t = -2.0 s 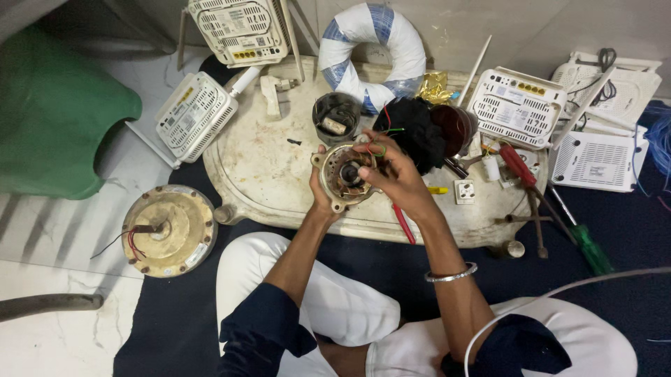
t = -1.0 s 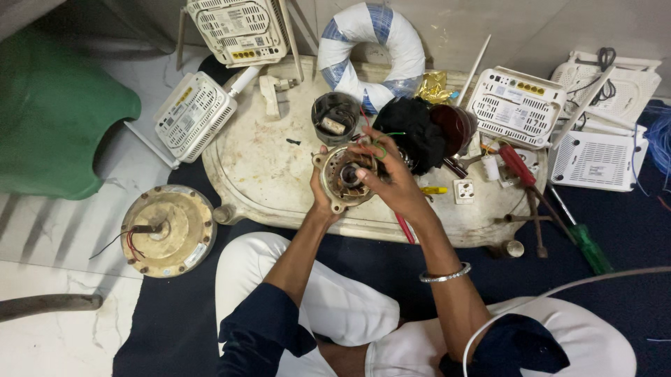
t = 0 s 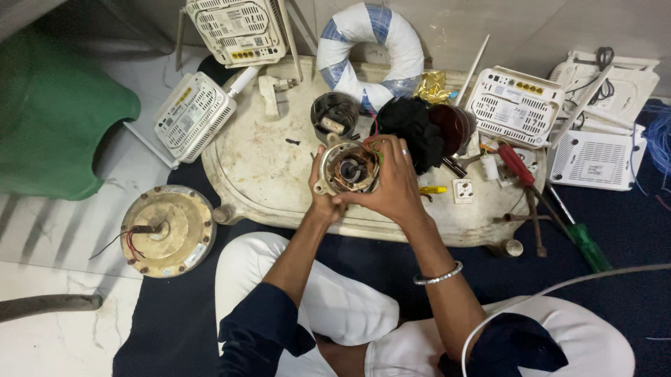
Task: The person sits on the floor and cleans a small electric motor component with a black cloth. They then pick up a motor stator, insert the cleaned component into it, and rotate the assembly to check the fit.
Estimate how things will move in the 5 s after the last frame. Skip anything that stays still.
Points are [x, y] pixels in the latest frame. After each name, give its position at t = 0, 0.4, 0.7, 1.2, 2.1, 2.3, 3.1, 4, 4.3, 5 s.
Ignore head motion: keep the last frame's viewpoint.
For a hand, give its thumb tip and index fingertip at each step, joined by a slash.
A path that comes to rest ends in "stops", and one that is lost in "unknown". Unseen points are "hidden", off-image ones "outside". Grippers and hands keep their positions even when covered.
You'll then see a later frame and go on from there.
left hand: [318, 148]/[354, 146] [317, 151]/[351, 147] [310, 153]/[345, 144] [310, 151]/[343, 145] [300, 149]/[348, 143] [342, 148]/[348, 150] [350, 149]/[331, 158] [335, 145]/[327, 158] stops
right hand: [335, 202]/[369, 143] [341, 205]/[357, 145] [352, 205]/[362, 137] [346, 201]/[356, 143] [353, 196]/[363, 140] [354, 198]/[362, 142] [354, 199]/[363, 153] [364, 179]/[368, 159] [364, 166]/[367, 157] [373, 163]/[376, 157]

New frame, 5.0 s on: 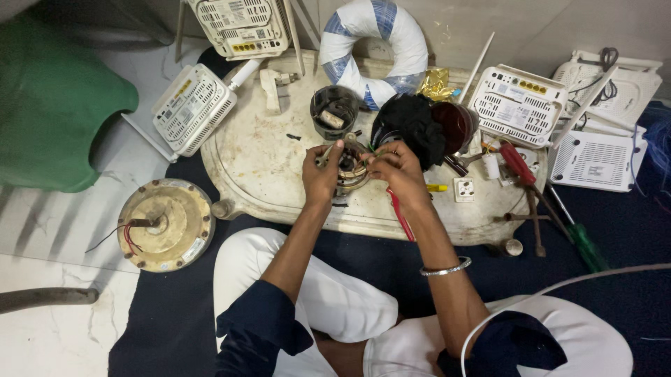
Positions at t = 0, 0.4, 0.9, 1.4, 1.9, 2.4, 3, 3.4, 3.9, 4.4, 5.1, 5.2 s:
right hand: [374, 160]/[377, 154] [363, 178]/[360, 158] [371, 181]/[370, 174] [379, 178]/[370, 151] [364, 177]/[366, 165] [368, 175]/[369, 160] [371, 167]/[373, 151] [364, 177]/[365, 158] [367, 166]/[367, 163] [373, 164]/[373, 158] [367, 162]/[366, 161] [367, 163]/[367, 160]

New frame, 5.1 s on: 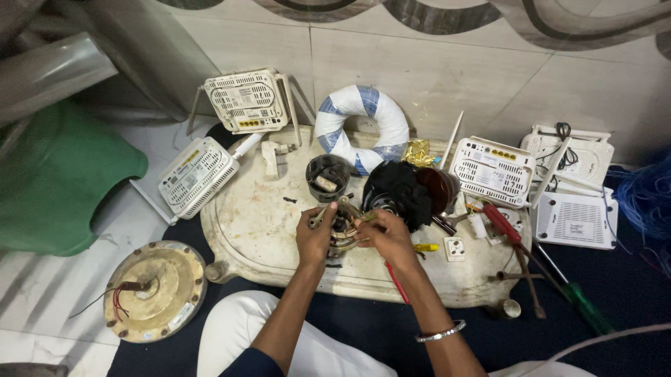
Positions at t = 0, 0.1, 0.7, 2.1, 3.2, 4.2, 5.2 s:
right hand: [358, 222]/[357, 222] [359, 223]/[358, 221] [357, 223]/[361, 220] [346, 229]/[356, 221] [351, 230]/[359, 221] [356, 227]/[365, 212] [357, 222]/[363, 207]

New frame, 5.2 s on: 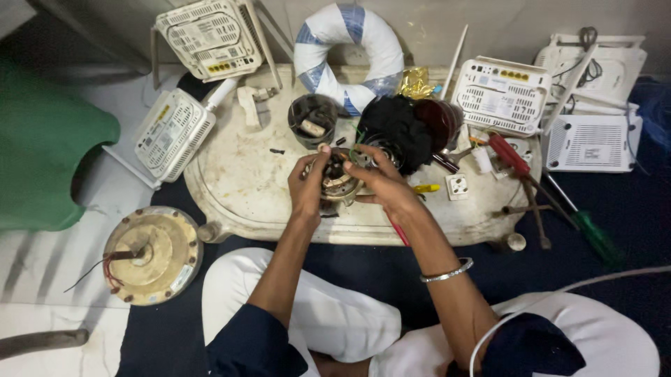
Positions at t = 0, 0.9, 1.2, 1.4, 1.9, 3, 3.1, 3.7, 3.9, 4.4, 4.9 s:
round metal motor stator housing with copper windings: [335, 175] [343, 176] [353, 174] [361, 172] [369, 165] [364, 161] [367, 161] [397, 166] [395, 168] [399, 173] [408, 176]
left hand: [324, 152]/[326, 158] [333, 150]/[334, 156] [338, 150]/[342, 157] [344, 152]/[348, 155] [356, 168]/[353, 147] [352, 170]/[345, 145] [354, 171]/[346, 144] [376, 173]/[373, 148] [380, 169]/[376, 146] [383, 175]/[377, 153] [394, 181]/[384, 153]
right hand: [348, 167]/[354, 150] [349, 166]/[359, 153] [360, 164]/[367, 151] [370, 161]/[378, 148] [385, 152]/[388, 138] [374, 147]/[386, 132] [376, 145]/[388, 131] [415, 147]/[413, 139] [412, 162]/[415, 152] [424, 161]/[421, 152] [425, 169]/[429, 155]

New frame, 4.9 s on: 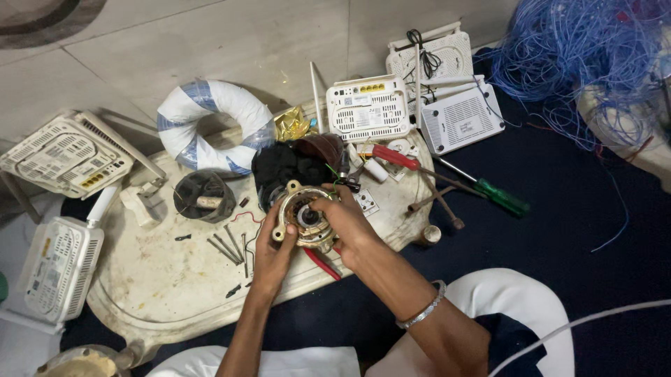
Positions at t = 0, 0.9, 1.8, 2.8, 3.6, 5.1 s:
round metal motor stator housing with copper windings: [308, 216] [307, 216] [307, 213] [324, 205] [309, 208] [281, 226]
left hand: [297, 226]/[283, 201] [298, 227]/[282, 200] [297, 227]/[284, 200] [310, 237]/[297, 203] [290, 226]/[285, 199] [266, 220]/[268, 205]
right hand: [315, 206]/[320, 189] [315, 207]/[318, 186] [314, 210]/[318, 184] [333, 202]/[338, 179] [314, 193]/[323, 181] [289, 210]/[283, 200]

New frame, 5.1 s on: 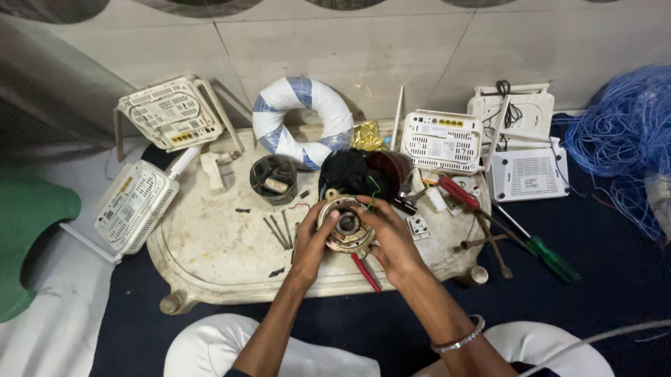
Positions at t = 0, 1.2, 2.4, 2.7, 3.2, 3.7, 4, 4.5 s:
round metal motor stator housing with copper windings: [347, 224] [341, 223] [317, 234] stops
left hand: [335, 215]/[336, 202] [326, 210]/[324, 200] [308, 216]/[304, 216] [306, 216]/[302, 218] [303, 216]/[297, 218] [304, 217]/[299, 218] [303, 216]/[301, 216] [304, 219]/[305, 220]
right hand: [362, 212]/[356, 201] [358, 220]/[357, 204] [336, 229]/[331, 217] [333, 232]/[329, 217] [338, 239]/[342, 213] [340, 237]/[339, 220] [344, 236]/[346, 217] [332, 222]/[331, 210]

